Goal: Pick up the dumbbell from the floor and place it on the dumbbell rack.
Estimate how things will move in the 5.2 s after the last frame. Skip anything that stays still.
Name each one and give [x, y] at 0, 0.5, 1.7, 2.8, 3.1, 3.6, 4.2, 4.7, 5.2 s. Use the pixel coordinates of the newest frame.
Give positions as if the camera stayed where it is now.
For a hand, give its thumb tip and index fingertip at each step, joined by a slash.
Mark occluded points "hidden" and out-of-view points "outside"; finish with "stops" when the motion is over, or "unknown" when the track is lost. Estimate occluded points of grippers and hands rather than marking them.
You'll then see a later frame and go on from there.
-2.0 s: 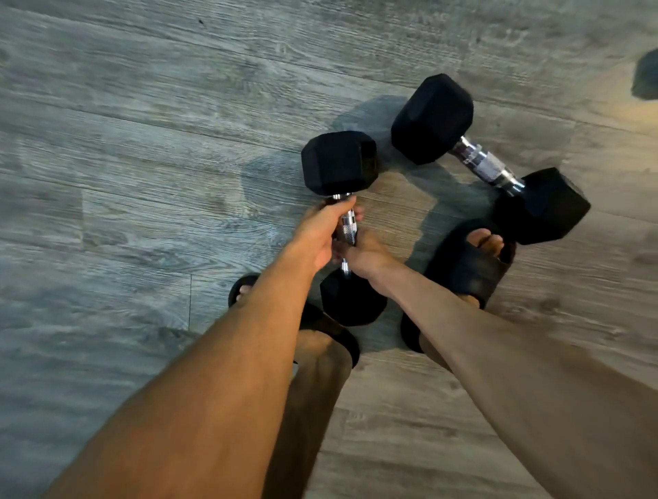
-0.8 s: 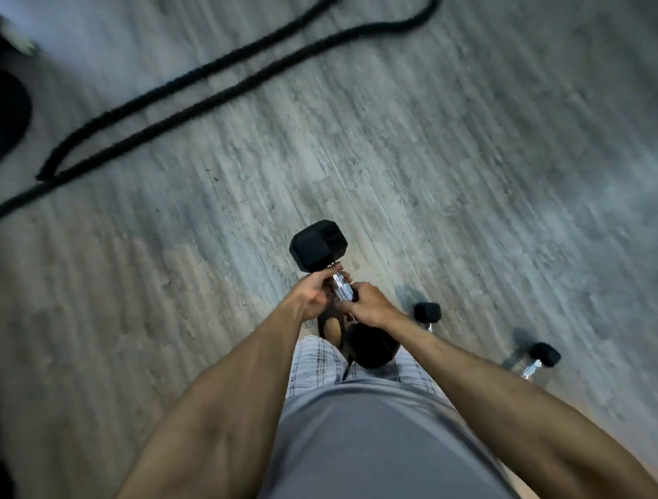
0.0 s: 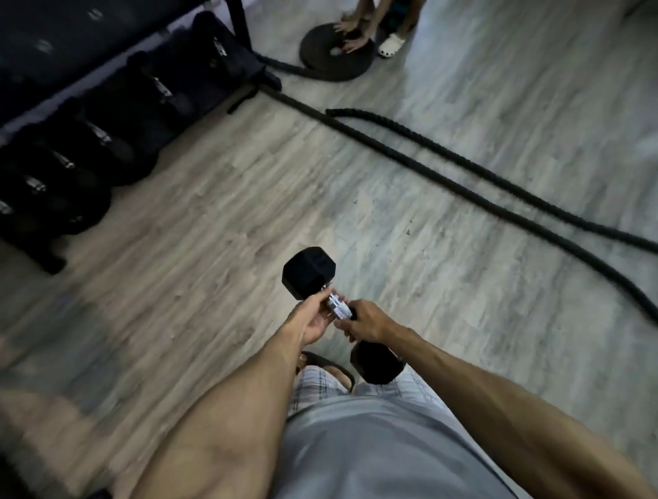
black hex dumbbell, medium: [342, 313] [254, 199] outside outside outside outside outside hidden hidden
left hand: [335, 286]/[338, 293] [253, 201]/[257, 204] [149, 35]/[149, 37] [91, 9]/[94, 7] [101, 15]/[101, 13] [102, 40]/[102, 39] [188, 123]/[190, 128] [249, 162]/[248, 162] [283, 232]/[281, 233]
right hand: [340, 321]/[342, 321] [266, 224]/[270, 224] [156, 54]/[161, 57] [107, 13]/[108, 20] [112, 17]/[114, 24] [95, 2]/[93, 7] [132, 84]/[137, 88] [159, 157]/[162, 159] [181, 253]/[183, 247]

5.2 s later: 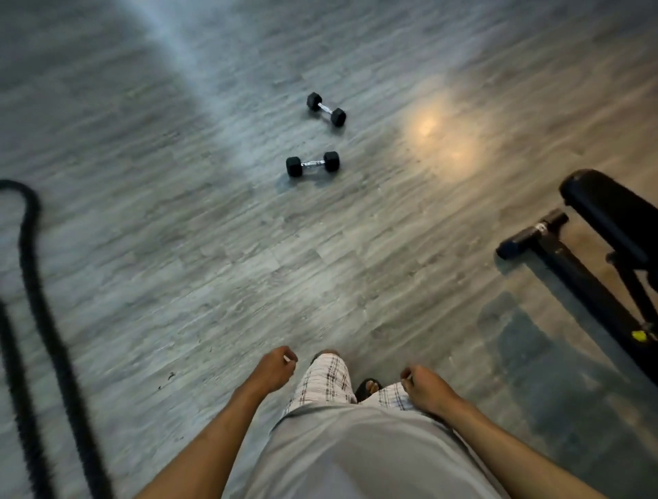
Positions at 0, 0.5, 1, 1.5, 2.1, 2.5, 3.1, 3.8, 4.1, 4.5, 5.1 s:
black hex dumbbell, medium: [313, 164] [313, 164] [313, 164] [313, 164] [313, 164] [313, 164] [318, 145] [325, 80] [327, 102] [322, 171] [323, 287]
left hand: [292, 362]/[295, 363] [264, 236]/[267, 237] [263, 152]/[267, 154] [281, 101]/[283, 106] [301, 142]/[302, 144] [305, 160]/[305, 164] [309, 132]/[308, 144] [328, 50]/[325, 75] [348, 68]/[336, 97] [359, 141]/[348, 159] [372, 296]/[369, 284]
right hand: [408, 381]/[405, 389] [364, 224]/[363, 231] [328, 137]/[329, 143] [321, 102]/[322, 108] [314, 145]/[314, 144] [311, 167]/[313, 166] [315, 147]/[319, 149] [319, 77]/[326, 85] [318, 101]/[324, 104] [315, 167]/[321, 179] [322, 281]/[321, 287]

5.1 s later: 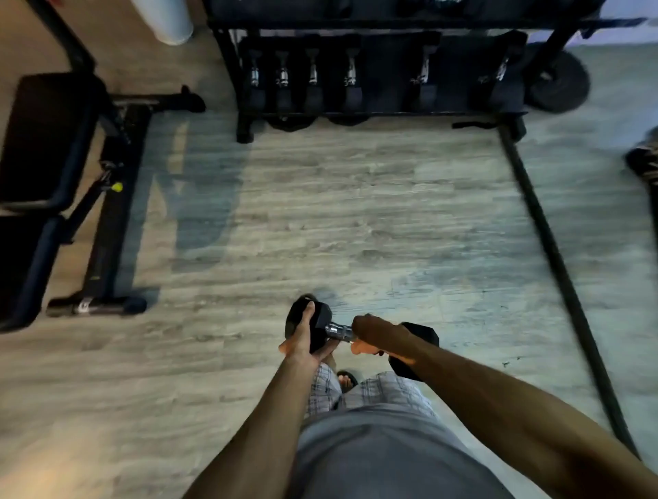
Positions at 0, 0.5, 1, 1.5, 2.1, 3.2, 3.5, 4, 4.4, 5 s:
black hex dumbbell, medium: [359, 336] [388, 190] [429, 96] outside outside outside outside outside hidden hidden
left hand: [321, 298]/[309, 320] [370, 157]/[358, 181] [428, 59]/[391, 94] outside/[442, 4] outside outside outside [448, 74]/[440, 88] [462, 143]/[460, 157] [460, 256]/[461, 263]
right hand: [358, 343]/[361, 339] [383, 210]/[388, 208] [417, 118]/[420, 124] [463, 38]/[469, 45] outside outside outside [459, 22]/[458, 28] [431, 86]/[431, 89] [368, 200]/[371, 199]

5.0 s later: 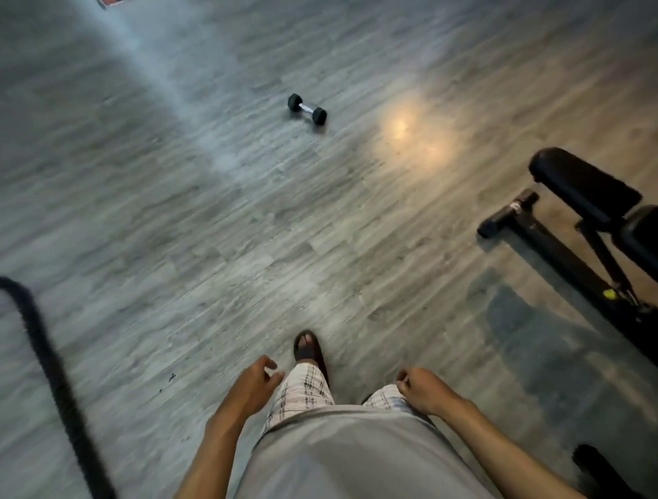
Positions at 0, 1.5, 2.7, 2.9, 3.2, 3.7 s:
black hex dumbbell, small: [306, 109] [306, 109] [306, 109] [306, 109] [308, 108] [314, 86]
left hand: [284, 368]/[277, 368] [231, 50]/[228, 58] [300, 72]/[300, 72] [304, 94]/[304, 94] [306, 103]/[308, 104] [308, 79]/[313, 81]
right hand: [402, 382]/[400, 389] [301, 64]/[302, 72] [313, 78]/[314, 83] [314, 100]/[315, 103] [312, 111]/[312, 113] [316, 85]/[316, 90]

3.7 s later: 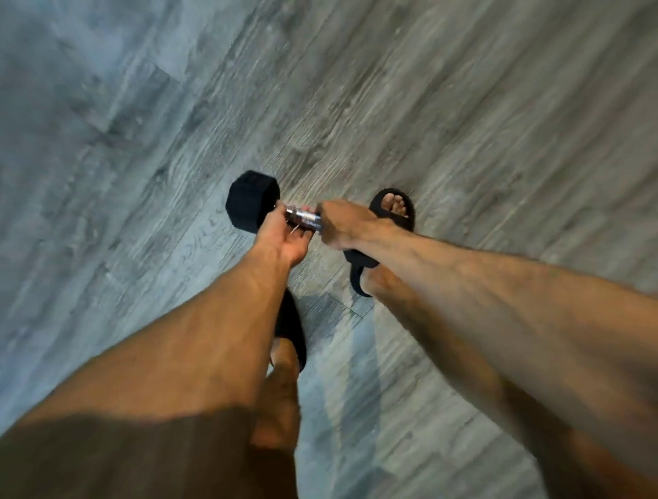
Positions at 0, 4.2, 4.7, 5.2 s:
black hex dumbbell, small: [311, 220] outside outside outside
left hand: [281, 204]/[300, 205] outside outside outside
right hand: [318, 226]/[315, 213] outside outside outside

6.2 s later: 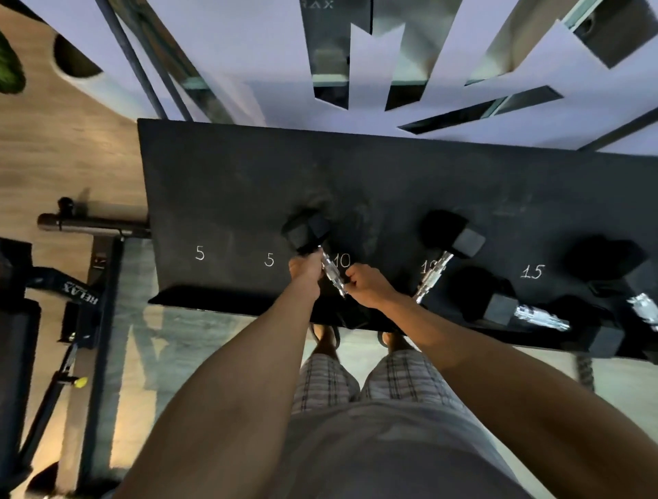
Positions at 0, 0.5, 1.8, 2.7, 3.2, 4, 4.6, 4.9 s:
black hex dumbbell, small: [433, 277] [433, 277] [433, 277] [431, 276] [442, 256] [438, 276] stops
left hand: [325, 250]/[321, 257] [334, 247]/[333, 251] [342, 270]/[336, 284] [433, 293]/[427, 285] [448, 273]/[442, 266] [458, 312]/[449, 317] [539, 310]/[535, 315] [521, 309]/[519, 307]
right hand: [345, 286]/[347, 283] [334, 286]/[340, 273] [354, 291]/[356, 289] [435, 257]/[432, 261] [442, 236]/[440, 241] [502, 291]/[491, 286] [562, 327]/[556, 309] [555, 326]/[549, 319]

